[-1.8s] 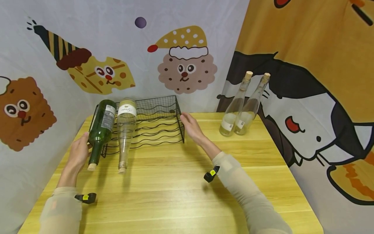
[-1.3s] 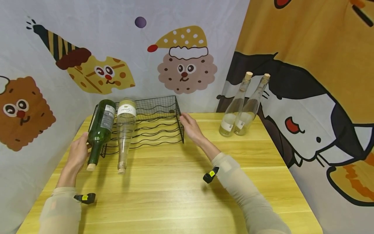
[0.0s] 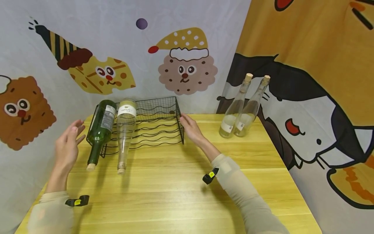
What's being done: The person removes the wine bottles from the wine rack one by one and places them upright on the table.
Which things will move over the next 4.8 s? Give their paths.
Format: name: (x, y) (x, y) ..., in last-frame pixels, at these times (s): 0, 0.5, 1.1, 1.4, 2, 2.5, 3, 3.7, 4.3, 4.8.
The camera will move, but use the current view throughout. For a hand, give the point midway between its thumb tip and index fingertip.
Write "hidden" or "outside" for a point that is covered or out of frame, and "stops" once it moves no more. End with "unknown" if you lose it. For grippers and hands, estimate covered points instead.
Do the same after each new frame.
left hand: (76, 123) (84, 120) (103, 128) (113, 136) (124, 150) (125, 156) (128, 162) (130, 160) (132, 158) (132, 150)

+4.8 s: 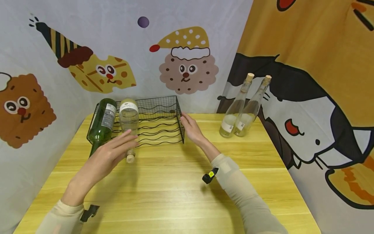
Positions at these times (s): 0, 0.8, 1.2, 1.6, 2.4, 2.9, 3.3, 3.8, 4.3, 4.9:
clear glass bottle with cork: (129, 124) (125, 119) (123, 118) (122, 117) (125, 122) (132, 133) (139, 141) (147, 150) (151, 154) (154, 157)
left hand: (133, 149) (118, 134) (117, 128) (113, 124) (107, 127) (110, 132) (119, 139) (133, 145) (140, 144) (146, 140)

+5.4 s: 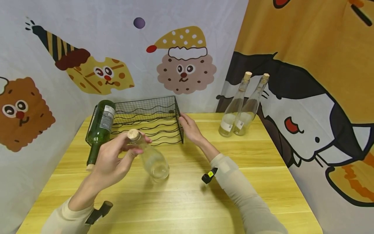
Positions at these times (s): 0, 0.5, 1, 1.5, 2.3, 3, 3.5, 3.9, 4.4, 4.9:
left hand: (145, 140) (149, 141) (149, 143) (152, 144) (155, 136) (152, 134) (143, 135) (125, 129) (104, 122) (85, 118)

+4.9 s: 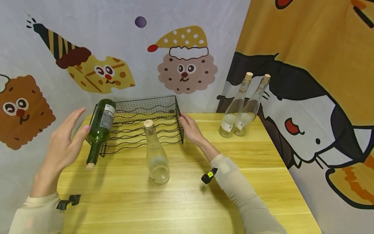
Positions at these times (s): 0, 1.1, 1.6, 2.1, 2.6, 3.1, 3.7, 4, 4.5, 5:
left hand: (86, 117) (81, 122) (85, 125) (87, 126) stops
right hand: (181, 114) (181, 114) (181, 114) (181, 114) (181, 114) (181, 114) (183, 110) (180, 108) (162, 122) (153, 132)

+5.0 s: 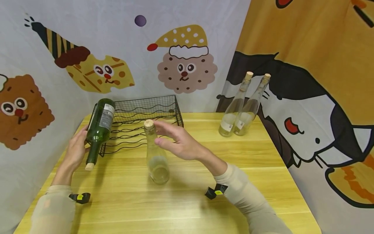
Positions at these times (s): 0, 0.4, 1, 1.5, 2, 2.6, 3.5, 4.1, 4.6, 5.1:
clear glass bottle with cork: (156, 156) (156, 156) (156, 156) (158, 156) (170, 150) (186, 138) (203, 120) (208, 114) (211, 113) (215, 112)
right hand: (153, 132) (147, 134) (146, 135) (149, 135) (163, 126) (185, 110) (208, 87) (215, 83) (219, 81) (222, 80)

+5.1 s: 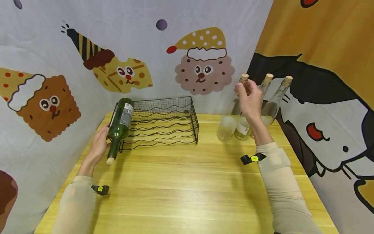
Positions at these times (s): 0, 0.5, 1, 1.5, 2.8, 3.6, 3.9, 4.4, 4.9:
right hand: (240, 82) (242, 82) (242, 83) (242, 83) (251, 75) (229, 84) (218, 90) (207, 96) (199, 102)

